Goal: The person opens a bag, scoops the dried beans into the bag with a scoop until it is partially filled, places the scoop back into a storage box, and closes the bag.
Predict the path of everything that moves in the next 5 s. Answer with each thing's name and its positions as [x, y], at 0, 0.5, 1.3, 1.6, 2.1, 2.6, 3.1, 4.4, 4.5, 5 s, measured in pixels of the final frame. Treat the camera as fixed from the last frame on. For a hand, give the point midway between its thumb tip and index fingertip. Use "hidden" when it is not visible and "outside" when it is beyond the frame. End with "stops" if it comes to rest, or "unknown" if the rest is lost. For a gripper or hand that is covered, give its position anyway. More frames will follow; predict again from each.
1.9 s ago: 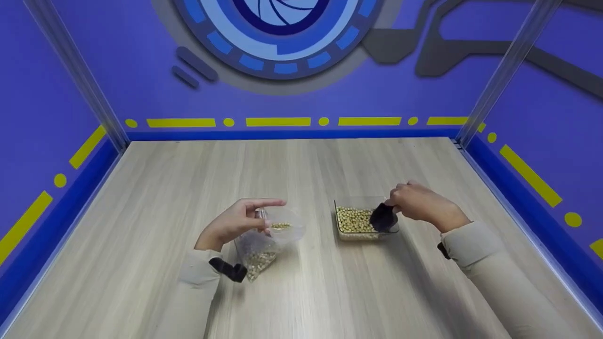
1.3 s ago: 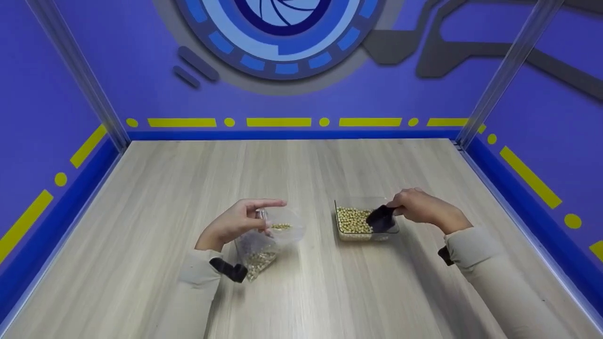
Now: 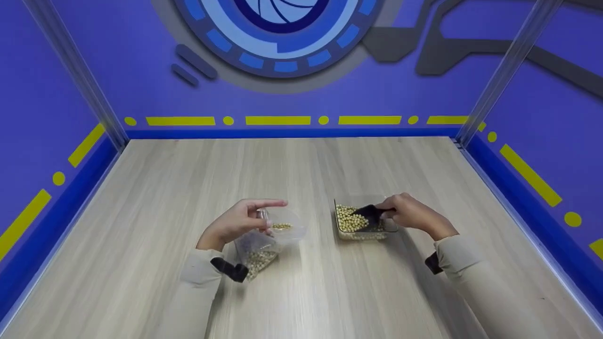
black plastic scoop: [372, 216] [367, 217] [364, 216] [363, 216] [362, 214] [362, 213] [363, 213] [363, 205] stops
right hand: [381, 215] [376, 218] [373, 217] [374, 217] [375, 215] [376, 213] [378, 211] [379, 206] stops

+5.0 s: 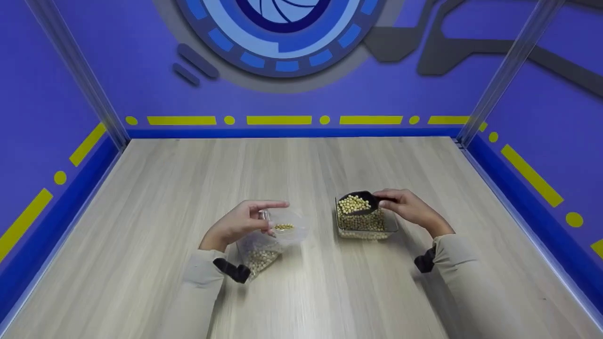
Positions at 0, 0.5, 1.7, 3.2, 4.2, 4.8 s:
black plastic scoop: [362, 202] [350, 201] [317, 203] stops
right hand: [378, 203] [365, 200] [334, 200] stops

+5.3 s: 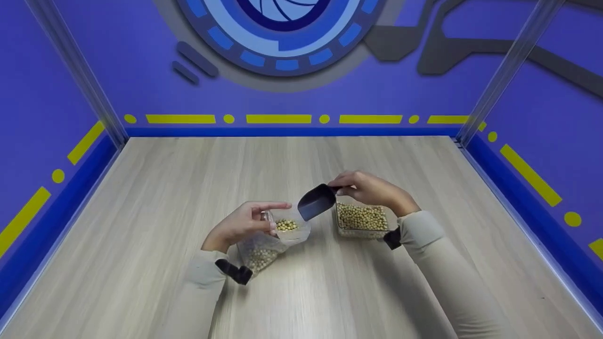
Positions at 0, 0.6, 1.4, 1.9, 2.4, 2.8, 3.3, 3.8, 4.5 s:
black plastic scoop: [318, 201] [334, 195] [365, 196] [376, 200] [381, 204] [382, 204] [379, 206] [373, 206] [361, 210]
right hand: [335, 194] [351, 190] [379, 192] [390, 196] [395, 200] [396, 203] [391, 203] [385, 202] [375, 210]

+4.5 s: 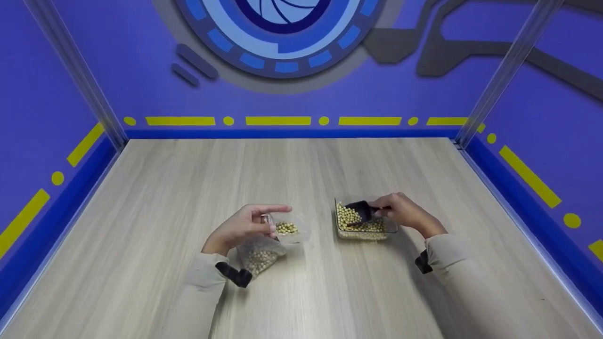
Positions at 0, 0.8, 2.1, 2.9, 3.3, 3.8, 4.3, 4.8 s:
black plastic scoop: [361, 212] [360, 215] [360, 211] [360, 211] [363, 207] [366, 201] [357, 201] [343, 202]
right hand: [375, 212] [373, 215] [378, 210] [379, 209] [380, 208] [381, 203] [374, 201] [360, 203]

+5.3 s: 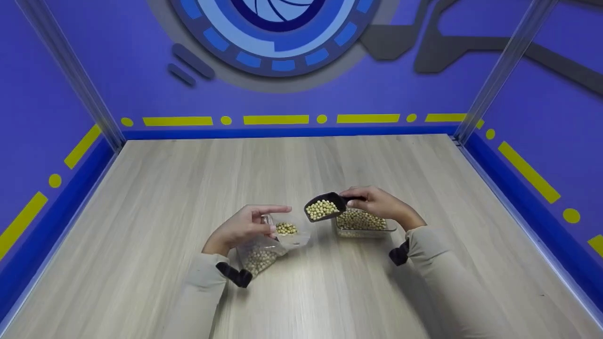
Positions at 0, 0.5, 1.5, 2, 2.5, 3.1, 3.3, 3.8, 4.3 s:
black plastic scoop: [328, 205] [318, 210] [313, 211] [312, 212] [311, 211] [314, 210] [318, 209] [333, 203] [351, 201]
right hand: [346, 205] [336, 207] [330, 207] [329, 206] [328, 206] [332, 204] [335, 203] [351, 201] [370, 201]

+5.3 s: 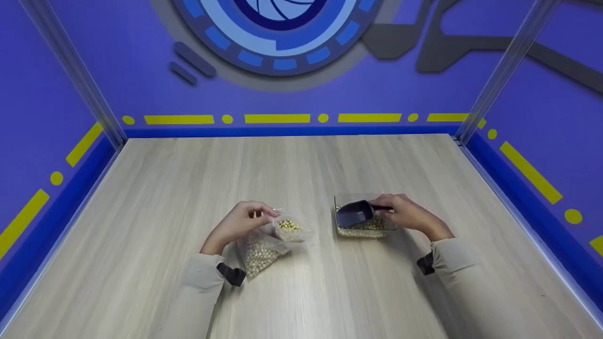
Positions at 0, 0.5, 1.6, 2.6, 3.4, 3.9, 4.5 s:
clear plastic zip bag: [270, 243] [271, 242] [271, 242] [284, 234] [298, 224] stops
left hand: [279, 222] [278, 215] [276, 217] [278, 205] [284, 204] stops
right hand: [374, 212] [371, 208] [312, 238] [322, 214] [331, 203] stops

